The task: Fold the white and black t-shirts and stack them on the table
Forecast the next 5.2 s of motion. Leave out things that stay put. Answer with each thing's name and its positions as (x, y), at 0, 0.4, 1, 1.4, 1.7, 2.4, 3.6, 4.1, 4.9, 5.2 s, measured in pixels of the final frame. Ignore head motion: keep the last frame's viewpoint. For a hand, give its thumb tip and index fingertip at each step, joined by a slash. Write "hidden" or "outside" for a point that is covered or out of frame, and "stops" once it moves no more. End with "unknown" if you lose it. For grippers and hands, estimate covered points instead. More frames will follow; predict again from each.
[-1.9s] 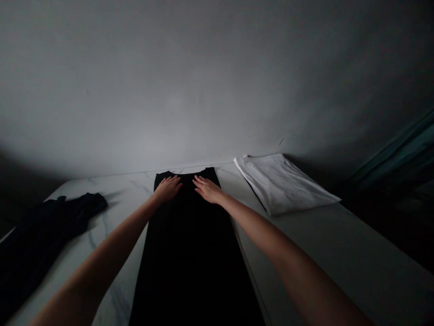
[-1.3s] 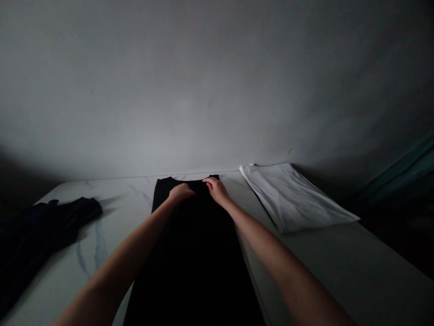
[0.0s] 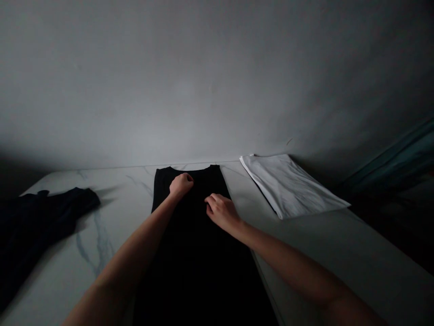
black t-shirt: (195, 235) (195, 235) (195, 235) (195, 235) (195, 235) (195, 235) (196, 220) (191, 194) stops
left hand: (190, 183)/(193, 182) (189, 183)/(192, 182) (190, 181)/(192, 179) (193, 206)/(195, 197) (175, 242)/(172, 217) outside/(178, 318) (146, 257)/(156, 238) (163, 164)/(164, 166) (162, 169)/(154, 169) (163, 170)/(157, 173)
right hand: (209, 206)/(205, 205) (208, 198)/(205, 203) (203, 181)/(205, 172) (202, 177)/(205, 168) (206, 208)/(208, 192) outside/(234, 296) (240, 219)/(233, 214) (213, 162)/(215, 165) (217, 164)/(222, 164) (216, 167)/(219, 170)

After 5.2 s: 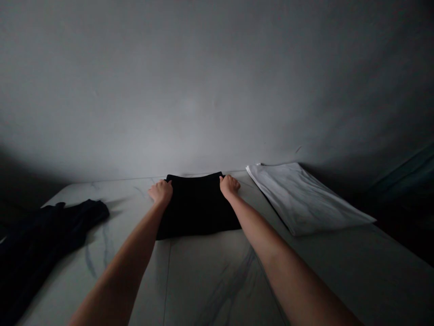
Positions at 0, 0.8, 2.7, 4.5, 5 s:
black t-shirt: (197, 206) (219, 158) (322, 187) (321, 207) (321, 207)
left hand: (170, 182)/(163, 185) (173, 134)/(169, 139) (289, 195)/(274, 184) (289, 182)/(272, 172) (280, 186)/(270, 175)
right hand: (222, 177)/(225, 180) (268, 134)/(264, 134) (323, 181)/(323, 181) unknown

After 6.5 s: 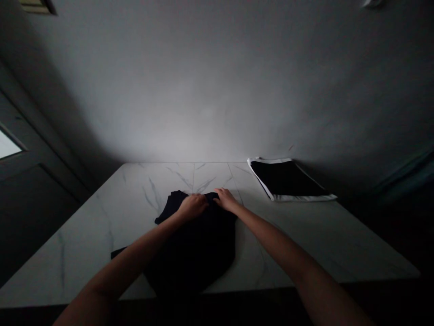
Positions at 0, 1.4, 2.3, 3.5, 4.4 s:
dark navy short-sleeved t-shirt: (193, 243) (209, 161) (215, 193) (217, 189) (218, 180)
left hand: (206, 205)/(207, 204) (157, 120)/(156, 115) (213, 167)/(210, 169) (206, 169)/(213, 165) (204, 172)/(213, 166)
right hand: (214, 200)/(212, 191) (270, 79)/(271, 88) (204, 172)/(208, 176) (210, 162)/(211, 166) (224, 153)/(223, 158)

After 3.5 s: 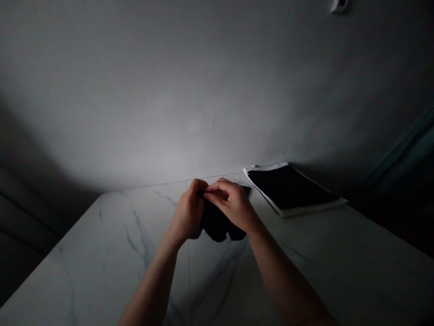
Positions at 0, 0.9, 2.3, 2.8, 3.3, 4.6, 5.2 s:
dark navy short-sleeved t-shirt: (217, 220) (217, 209) (230, 158) (240, 191) (194, 266) (210, 242) (216, 255)
left hand: (199, 198)/(207, 192) (197, 203)/(208, 193) (123, 149)/(115, 144) (111, 152)/(106, 147) (117, 161)/(123, 166) (158, 273)/(151, 265) outside
right hand: (203, 191)/(205, 194) (220, 178)/(220, 182) (308, 49)/(305, 56) (370, 119)/(351, 130) (306, 132)/(298, 139) (266, 237)/(266, 230) (298, 276)/(291, 273)

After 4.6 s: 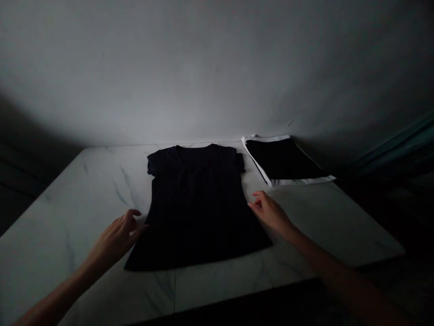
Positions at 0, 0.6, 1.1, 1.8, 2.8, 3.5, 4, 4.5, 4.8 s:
dark navy short-sleeved t-shirt: (197, 203) (202, 214) (199, 210) (199, 210) (199, 210) (194, 207) stops
left hand: (145, 225)/(140, 218) (131, 278)/(135, 275) (192, 196)/(189, 182) (178, 166)/(175, 158) (206, 253)/(211, 230) (243, 246)/(250, 242) (248, 252)/(251, 243) (262, 249)/(267, 252) (253, 240)/(257, 237)
right hand: (251, 202)/(252, 196) (270, 234)/(265, 231) (207, 193)/(207, 180) (214, 159)/(215, 153) (229, 246)/(227, 227) (250, 252)/(248, 239) (255, 250)/(248, 241) (265, 251)/(260, 233) (284, 258)/(270, 236)

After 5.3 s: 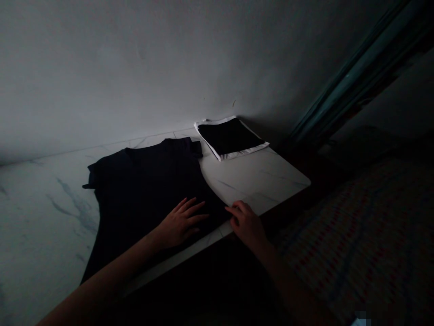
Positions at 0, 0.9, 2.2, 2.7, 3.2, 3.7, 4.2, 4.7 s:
dark navy short-sleeved t-shirt: (149, 201) (149, 201) (149, 201) (149, 201) (149, 201) (150, 203) (161, 189) (159, 193)
left hand: (198, 230)/(210, 217) (166, 218)/(173, 200) (129, 159)/(126, 153) (126, 160)/(123, 153) (137, 162)/(135, 153) (104, 174)/(111, 168) (99, 170)/(98, 168) (86, 171)/(79, 174)
right hand: (236, 217)/(224, 209) (188, 202)/(188, 185) (174, 148)/(173, 143) (148, 159)/(142, 157) (145, 158)/(144, 151) (125, 153)/(123, 151) (109, 165)/(106, 162) (106, 167)/(107, 161)

